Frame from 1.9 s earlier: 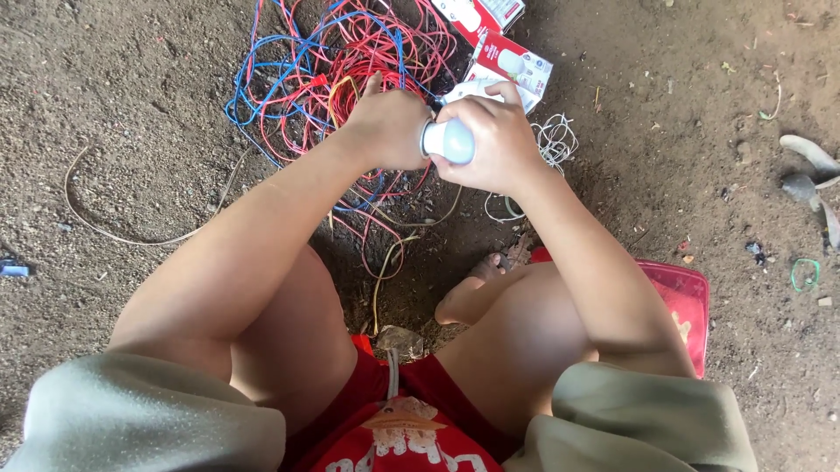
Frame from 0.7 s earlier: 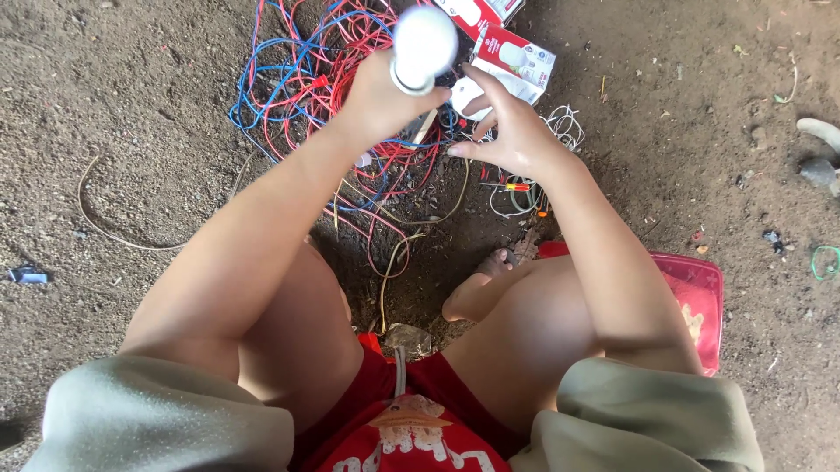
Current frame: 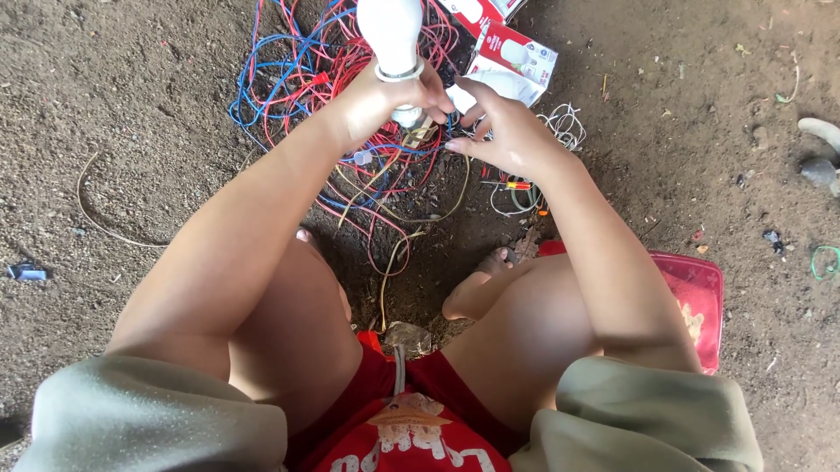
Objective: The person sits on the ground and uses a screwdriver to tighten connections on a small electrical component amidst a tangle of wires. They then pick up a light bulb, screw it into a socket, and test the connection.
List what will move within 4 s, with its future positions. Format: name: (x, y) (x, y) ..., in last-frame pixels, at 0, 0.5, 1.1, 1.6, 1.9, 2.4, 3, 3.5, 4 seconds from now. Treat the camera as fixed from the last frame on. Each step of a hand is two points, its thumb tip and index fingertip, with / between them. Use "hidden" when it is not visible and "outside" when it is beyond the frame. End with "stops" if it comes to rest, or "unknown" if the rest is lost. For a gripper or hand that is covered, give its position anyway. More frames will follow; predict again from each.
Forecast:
small white light bulb: (391, 26) (412, 41) (411, 31) (386, 20) (425, 57) (444, 91) (455, 106) (453, 111) (435, 134)
white lamp socket with yellow cord: (402, 87) (410, 81) (404, 70) (390, 67) (412, 106) (419, 115) (427, 112) (422, 116) (406, 133)
left hand: (430, 101)/(447, 98) (447, 100)/(434, 76) (440, 70)/(420, 33) (426, 65)/(408, 52) (446, 118)/(435, 102) (439, 146)/(429, 106) (421, 133)/(418, 86) (425, 145)/(423, 118) (407, 177)/(411, 150)
right hand: (452, 150)/(460, 81) (488, 81)/(498, 34) (473, 81)/(482, 39) (471, 86)/(477, 46) (483, 75)/(476, 39) (483, 74)/(483, 39) (450, 134)/(453, 91) (448, 140)/(448, 96) (449, 153)/(425, 118)

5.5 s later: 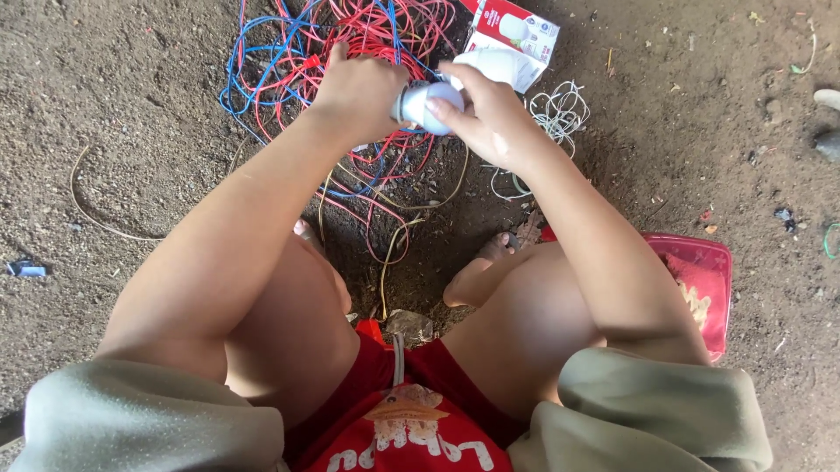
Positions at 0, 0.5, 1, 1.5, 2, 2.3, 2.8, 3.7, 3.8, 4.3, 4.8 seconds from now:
small white light bulb: (433, 106) (435, 108) (438, 105) (429, 108) (418, 120) (415, 126) (402, 130) (362, 102) (364, 109) (371, 163) (371, 163)
white lamp socket with yellow cord: (399, 105) (400, 105) (402, 104) (394, 107) (384, 115) (383, 117) (381, 125) (326, 89) (326, 92) (320, 79) (310, 106)
left hand: (398, 122)/(390, 96) (402, 123)/(396, 97) (405, 125)/(399, 95) (403, 125)/(391, 102) (393, 153)/(395, 123) (387, 125)/(374, 113) (388, 169)/(397, 140) (342, 117)/(347, 90) (347, 129)/(346, 100) (344, 107)/(325, 76) (333, 116)/(319, 90)
right hand: (434, 108)/(443, 65) (428, 162)/(439, 49) (443, 138)/(433, 56) (430, 131)/(430, 86) (442, 135)/(427, 96) (427, 121)/(421, 104) (422, 139)/(408, 125) (401, 134)/(399, 72) (406, 133)/(391, 81) (437, 104)/(446, 87) (361, 195)/(351, 183)

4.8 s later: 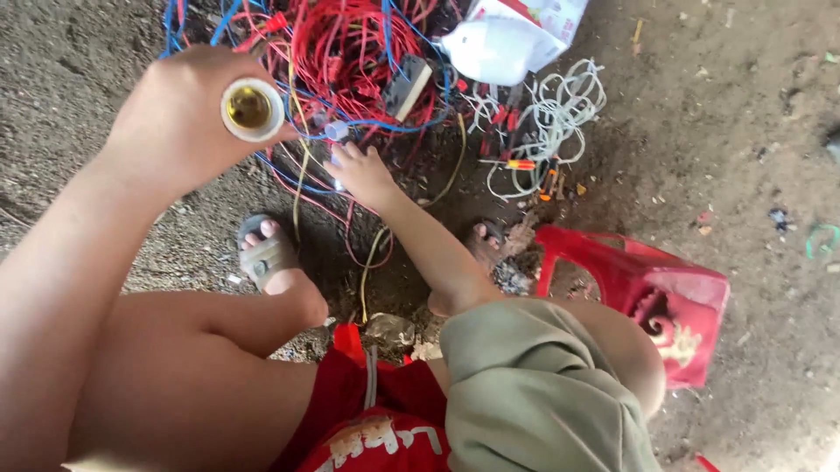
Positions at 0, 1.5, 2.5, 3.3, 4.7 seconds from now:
small white light bulb: (337, 173) (443, 181) (449, 174) (457, 181) (487, 354)
white lamp socket with yellow cord: (251, 109) (201, 128) (342, 87) (376, 68) (376, 68)
left hand: (282, 134)/(256, 99) (207, 105)/(194, 110) (303, 113)/(353, 90) (308, 141)/(316, 142) unknown
right hand: (345, 177)/(333, 161) (431, 219)/(433, 178) (464, 149)/(444, 167) (466, 152)/(451, 172) (514, 271)/(541, 243)

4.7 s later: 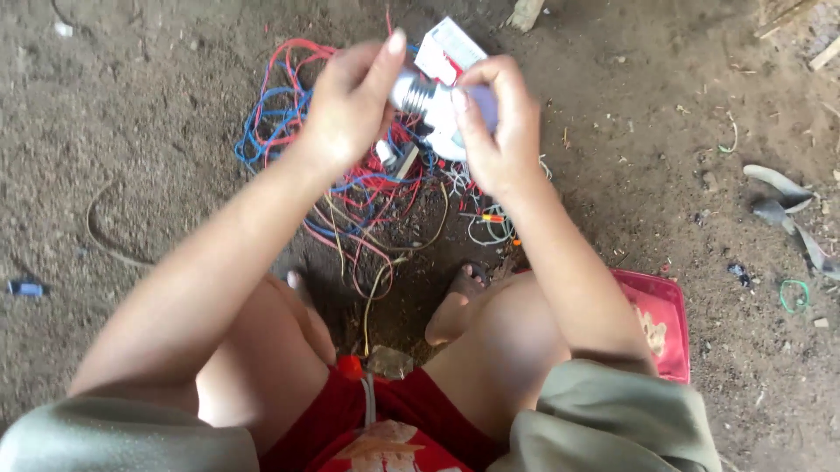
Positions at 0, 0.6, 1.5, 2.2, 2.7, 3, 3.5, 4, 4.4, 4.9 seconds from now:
small white light bulb: (454, 106) (415, 102) (401, 124) (392, 115) (386, 130) (390, 123) (400, 123) (404, 124) (387, 109) (383, 125)
small translucent bulb socket adapter: (398, 89) (363, 75) (360, 91) (355, 88) (358, 94) (354, 91) (359, 93) (364, 93) (345, 78) (337, 87)
left hand: (395, 46)/(411, 85) (360, 48)/(370, 91) (351, 59)/(370, 93) (356, 59)/(364, 92) (354, 68)/(372, 91) (350, 65)/(367, 90) (359, 70)/(366, 93) (366, 77)/(368, 95) (348, 53)/(351, 80) (349, 65)/(353, 98)
right hand: (461, 98)/(467, 88) (418, 90)/(418, 88) (411, 90)/(403, 108) (359, 146)/(394, 66) (370, 141)/(372, 98) (371, 132)/(381, 88) (394, 106)/(389, 84) (413, 85)/(386, 109) (413, 70)/(404, 74) (363, 148)/(380, 95)

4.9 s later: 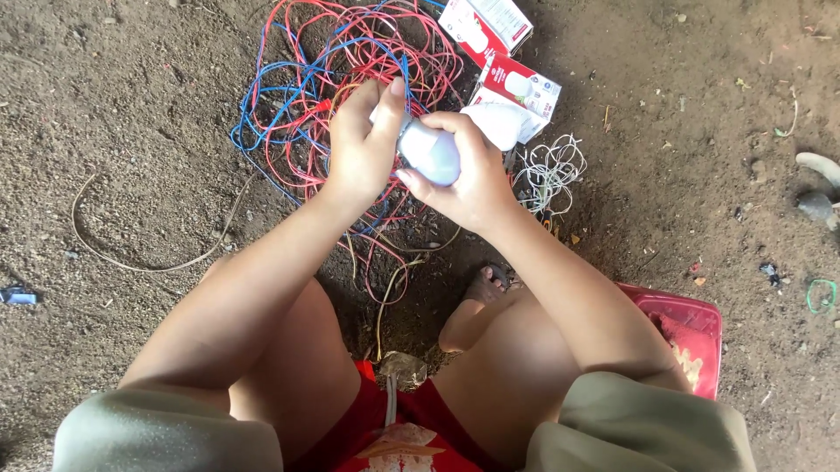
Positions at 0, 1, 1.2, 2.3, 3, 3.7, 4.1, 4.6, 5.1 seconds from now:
small white light bulb: (430, 152) (434, 153) (437, 143) (457, 157) (550, 144) (549, 206) (552, 195) (544, 194) (539, 190)
small translucent bulb socket adapter: (390, 125) (392, 126) (399, 119) (427, 144) (532, 135) (538, 195) (542, 184) (531, 181) (524, 179)
left hand: (398, 89)/(396, 118) (405, 98)/(404, 115) (413, 99)/(409, 110) (415, 111)/(420, 122) (419, 167)/(405, 117) unknown
right hand: (407, 175)/(430, 122) (451, 118)/(406, 142) (454, 111)/(446, 108) (447, 145)/(442, 136) (546, 141)/(550, 137) (540, 214)/(549, 199) (545, 207)/(556, 190) (540, 208)/(553, 187) (513, 238)/(516, 224)

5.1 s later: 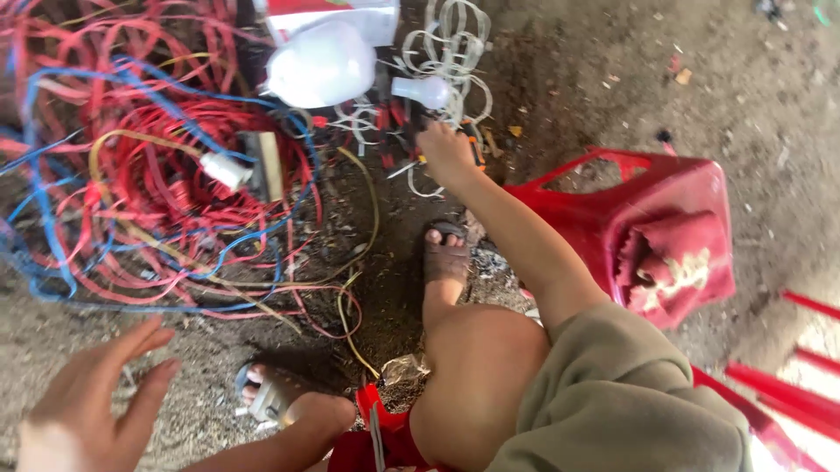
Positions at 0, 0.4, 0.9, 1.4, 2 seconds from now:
red and yellow screwdriver: (417, 161) (421, 176) (412, 195) (448, 192) (462, 194)
left hand: (171, 374)/(146, 322) (154, 364)/(136, 318) (148, 348)/(132, 309) (216, 244)/(219, 220) (235, 184)/(237, 170)
right hand: (435, 165)/(428, 148) (446, 169)/(439, 157) (432, 193)/(436, 184) (458, 192)/(466, 177) (474, 198)/(482, 187)

